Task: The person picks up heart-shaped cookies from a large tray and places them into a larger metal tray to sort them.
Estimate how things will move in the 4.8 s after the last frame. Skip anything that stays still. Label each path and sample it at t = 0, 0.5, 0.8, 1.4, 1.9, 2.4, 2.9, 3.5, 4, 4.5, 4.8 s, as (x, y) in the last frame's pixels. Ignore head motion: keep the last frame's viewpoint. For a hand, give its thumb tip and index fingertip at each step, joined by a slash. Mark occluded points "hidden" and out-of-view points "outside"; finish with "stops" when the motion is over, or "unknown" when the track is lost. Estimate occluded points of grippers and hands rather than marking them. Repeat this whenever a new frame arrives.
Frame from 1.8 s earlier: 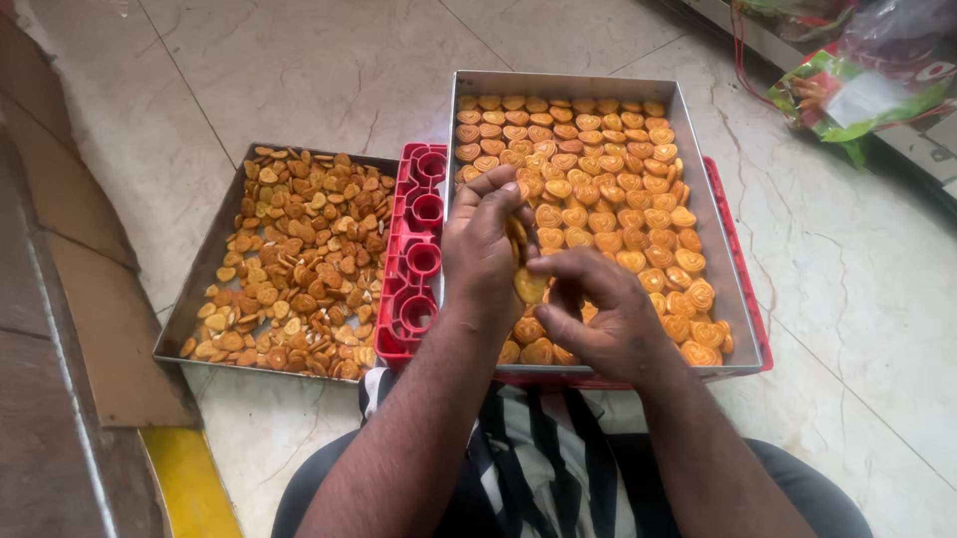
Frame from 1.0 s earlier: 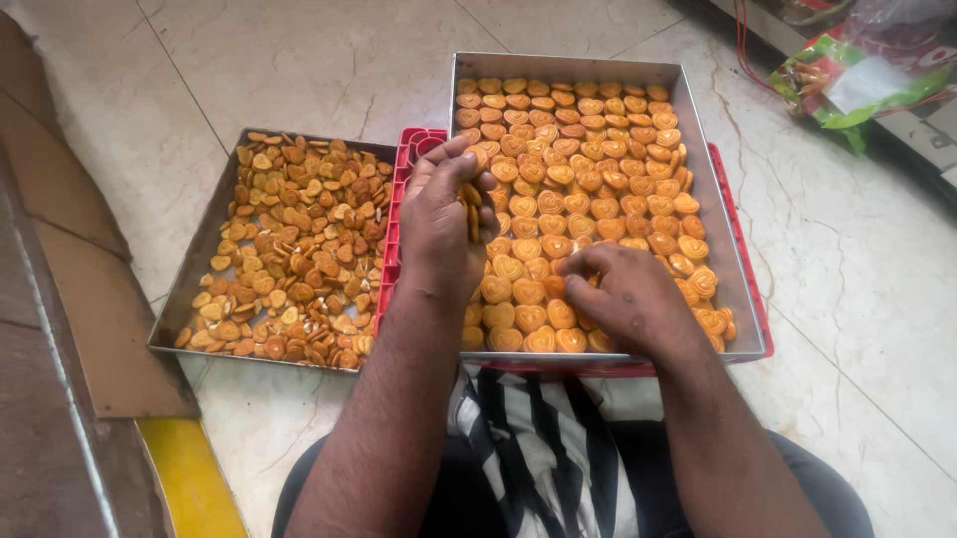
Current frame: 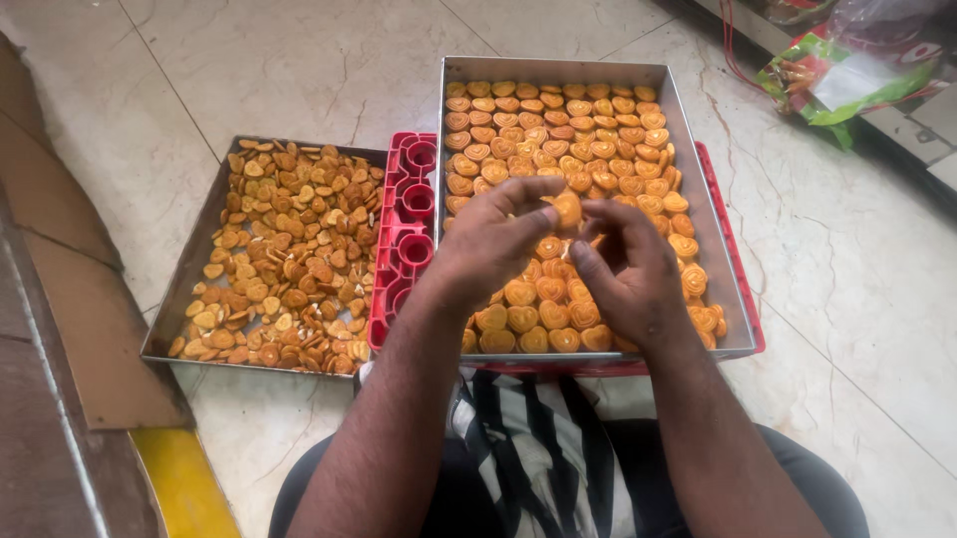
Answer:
handful of heart-shaped cookies: (498, 220) (526, 225) (544, 228) (519, 228) (542, 239) (556, 239) (528, 231) (547, 233) (539, 236) (534, 218) (559, 218)
heart-shaped cookie: (565, 209) (592, 265) (582, 277) (581, 283) hidden hidden hidden hidden hidden hidden hidden
heart-shaped cookie: hidden hidden hidden hidden hidden (565, 301) (562, 276) (619, 269) (613, 283) hidden hidden
left hand: (549, 208)/(556, 184) (562, 214)/(556, 206) (555, 192)/(551, 197) (500, 152)/(532, 192) (498, 165)/(548, 186) (529, 183)/(568, 201) (493, 167)/(531, 184) (551, 188)/(550, 200) (540, 184)/(546, 197) (490, 168)/(534, 187) (522, 173)/(557, 186)
right hand: (578, 249)/(585, 212) (607, 264)/(604, 253) (597, 277)/(598, 263) (592, 282)/(591, 274) (563, 289)/(565, 245) (575, 265)/(572, 249) (573, 295)/(570, 261) (637, 269)/(635, 258) (628, 279)/(627, 268) (579, 277)/(579, 250) (548, 283)/(556, 247)

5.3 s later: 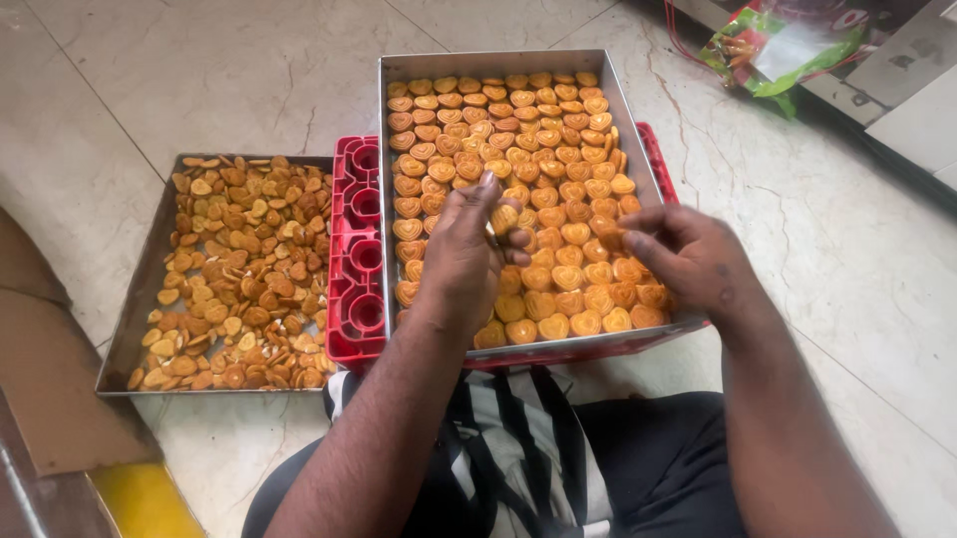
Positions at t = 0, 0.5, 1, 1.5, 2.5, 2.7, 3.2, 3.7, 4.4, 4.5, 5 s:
heart-shaped cookie: (607, 232) (601, 263) (602, 272) (603, 271) hidden hidden hidden hidden hidden hidden hidden
heart-shaped cookie: hidden hidden hidden (523, 217) (662, 218) hidden hidden hidden hidden hidden hidden
left hand: (483, 178)/(496, 186) (481, 178)/(488, 188) (454, 169)/(495, 182) (513, 214)/(505, 188) (537, 229)/(544, 211) (512, 205)/(512, 188) (504, 190)/(507, 184) (295, 143)/(291, 146) (245, 274)/(205, 260) (255, 295)/(203, 285) (290, 322)/(264, 303)
right hand: (626, 234)/(620, 221) (616, 258)/(612, 254) (612, 264)/(613, 256) (630, 247)/(617, 229) (667, 224)/(672, 211) (653, 248)/(665, 237) (635, 260)/(639, 253) (649, 237)/(656, 224) (639, 222)/(656, 204) (635, 225)/(653, 207) (633, 232)/(643, 214)

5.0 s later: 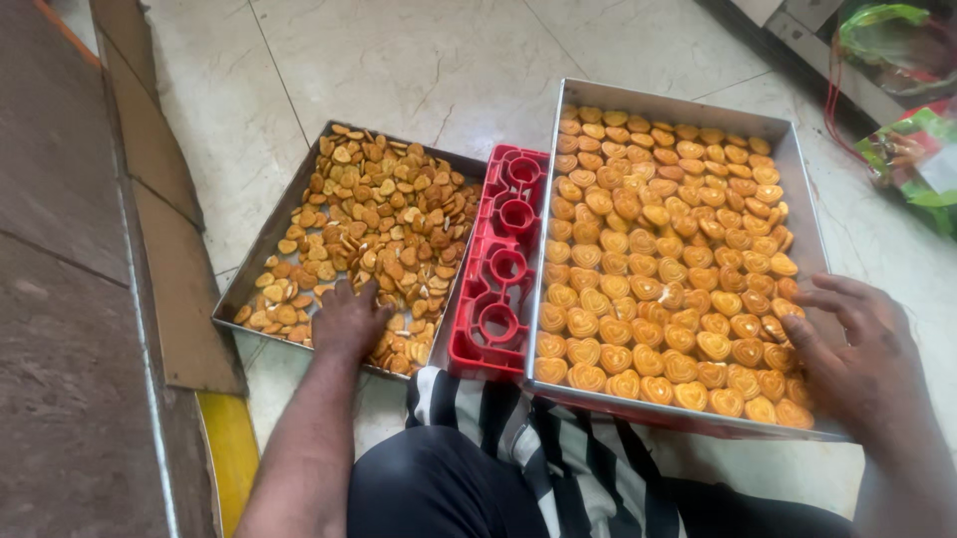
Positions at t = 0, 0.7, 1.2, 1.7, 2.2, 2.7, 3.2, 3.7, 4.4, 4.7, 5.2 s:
handful of heart-shaped cookies: hidden hidden (368, 239) (396, 211) (420, 211) (527, 244) (551, 249) (564, 240) (483, 218) stops
heart-shaped cookie: hidden hidden hidden hidden hidden (525, 196) (557, 208) (562, 248) (568, 294) (560, 299) (565, 302)
left hand: (392, 308)/(372, 282) (441, 278)/(430, 249) (390, 241)/(364, 224) (370, 170)/(388, 182) (386, 165)/(410, 176) (523, 202)/(517, 208) (559, 217)/(552, 223) (602, 227)/(597, 240) (470, 164)/(480, 180) stops
right hand: (792, 323)/(806, 307) (781, 327)/(795, 309) (784, 330)/(797, 309) (773, 335)/(790, 314) (780, 338)/(793, 312) (791, 341)/(799, 303) (802, 336)/(808, 300) (610, 247)/(607, 212) (577, 287)/(569, 275) (569, 296)/(564, 287) (588, 277)/(590, 267)

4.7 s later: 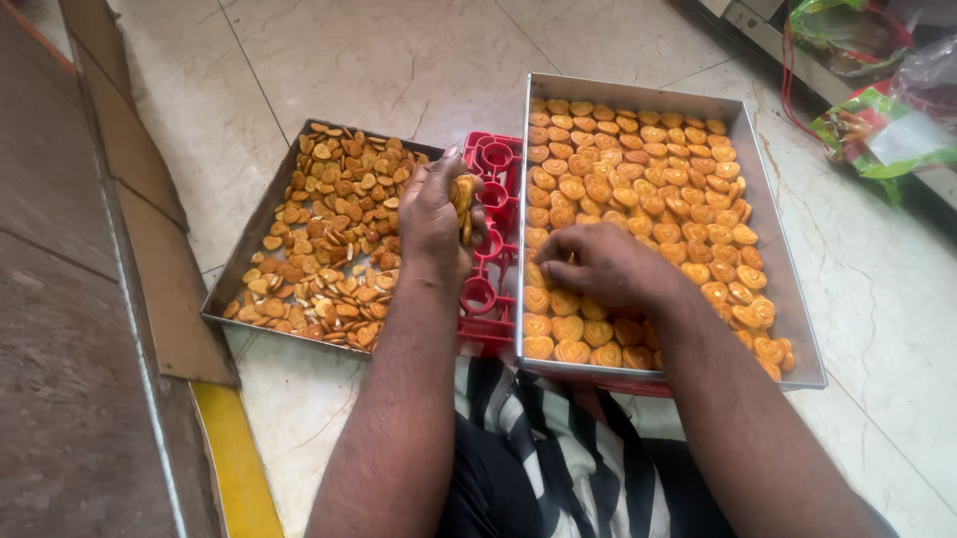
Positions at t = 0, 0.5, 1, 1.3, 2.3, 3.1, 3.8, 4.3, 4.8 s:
handful of heart-shaped cookies: (465, 202) (463, 202) (467, 204) (465, 203) (493, 211) (527, 237) (512, 232) stops
heart-shaped cookie: hidden hidden hidden hidden hidden (535, 222) (549, 210) (560, 258) (558, 273)
left hand: (452, 153)/(456, 169) (448, 152)/(455, 167) (451, 151)/(456, 168) (450, 153)/(454, 168) (485, 155)/(489, 175) (529, 170)/(542, 194) (509, 159)/(507, 195) stops
right hand: (544, 269)/(540, 263) (561, 251)/(563, 242) (538, 271)/(540, 267) (543, 259)/(544, 257) (533, 248)/(540, 239) (541, 234)/(539, 210) (566, 212)/(556, 187) (572, 254)/(573, 246) (553, 269)/(551, 263)

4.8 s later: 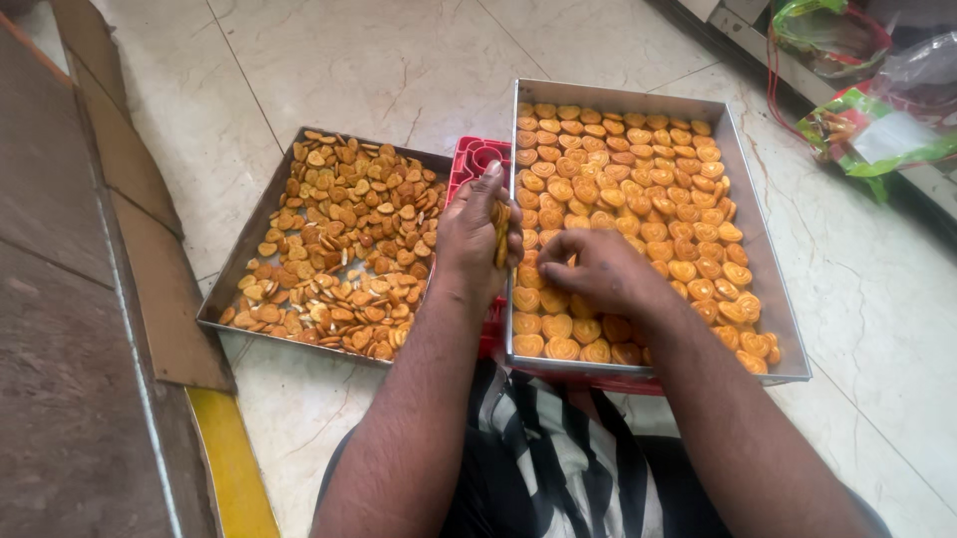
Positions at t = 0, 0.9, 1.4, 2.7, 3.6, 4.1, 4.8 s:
handful of heart-shaped cookies: (501, 233) (530, 226) hidden hidden hidden hidden hidden
heart-shaped cookie: hidden hidden (555, 224) (564, 264) (563, 275) stops
heart-shaped cookie: hidden hidden hidden hidden hidden (541, 213) (593, 239)
left hand: (496, 164)/(496, 196) (499, 172)/(535, 196) (534, 183)/(552, 225) (521, 318)/(515, 301) (538, 306)/(540, 294) (536, 223)/(522, 229) (558, 204)/(547, 213)
right hand: (544, 270)/(542, 264) (526, 256)/(530, 205) (549, 233)/(562, 219) (576, 260)/(570, 252) (565, 274)/(563, 264) (570, 261)/(567, 252) (599, 239)/(591, 224)

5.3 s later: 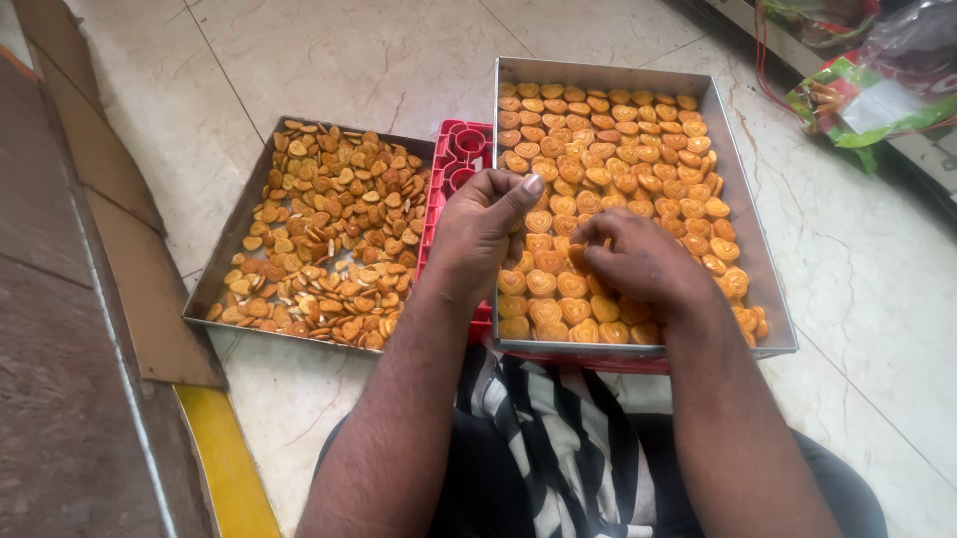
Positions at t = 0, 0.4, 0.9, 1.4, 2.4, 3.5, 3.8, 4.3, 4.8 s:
handful of heart-shaped cookies: hidden hidden (490, 220) (504, 228) (531, 245) (540, 246) (542, 246) hidden hidden
heart-shaped cookie: hidden hidden hidden hidden hidden (542, 263) (560, 278) (628, 231) (650, 255)
left hand: (535, 180)/(525, 193) (524, 174)/(516, 188) (474, 156)/(494, 179) (531, 175)/(539, 205) (536, 185)/(533, 209) (516, 182)/(542, 201) (530, 189)/(549, 211) (565, 199)/(560, 220) (574, 199)/(563, 218)
right hand: (582, 254)/(580, 245) (587, 259)/(577, 249) (585, 260)/(582, 253) (541, 272)/(547, 252) (618, 252)/(616, 245) (557, 284)/(554, 240) (562, 290)/(572, 272) (640, 248)/(636, 224) (667, 256)/(662, 249)

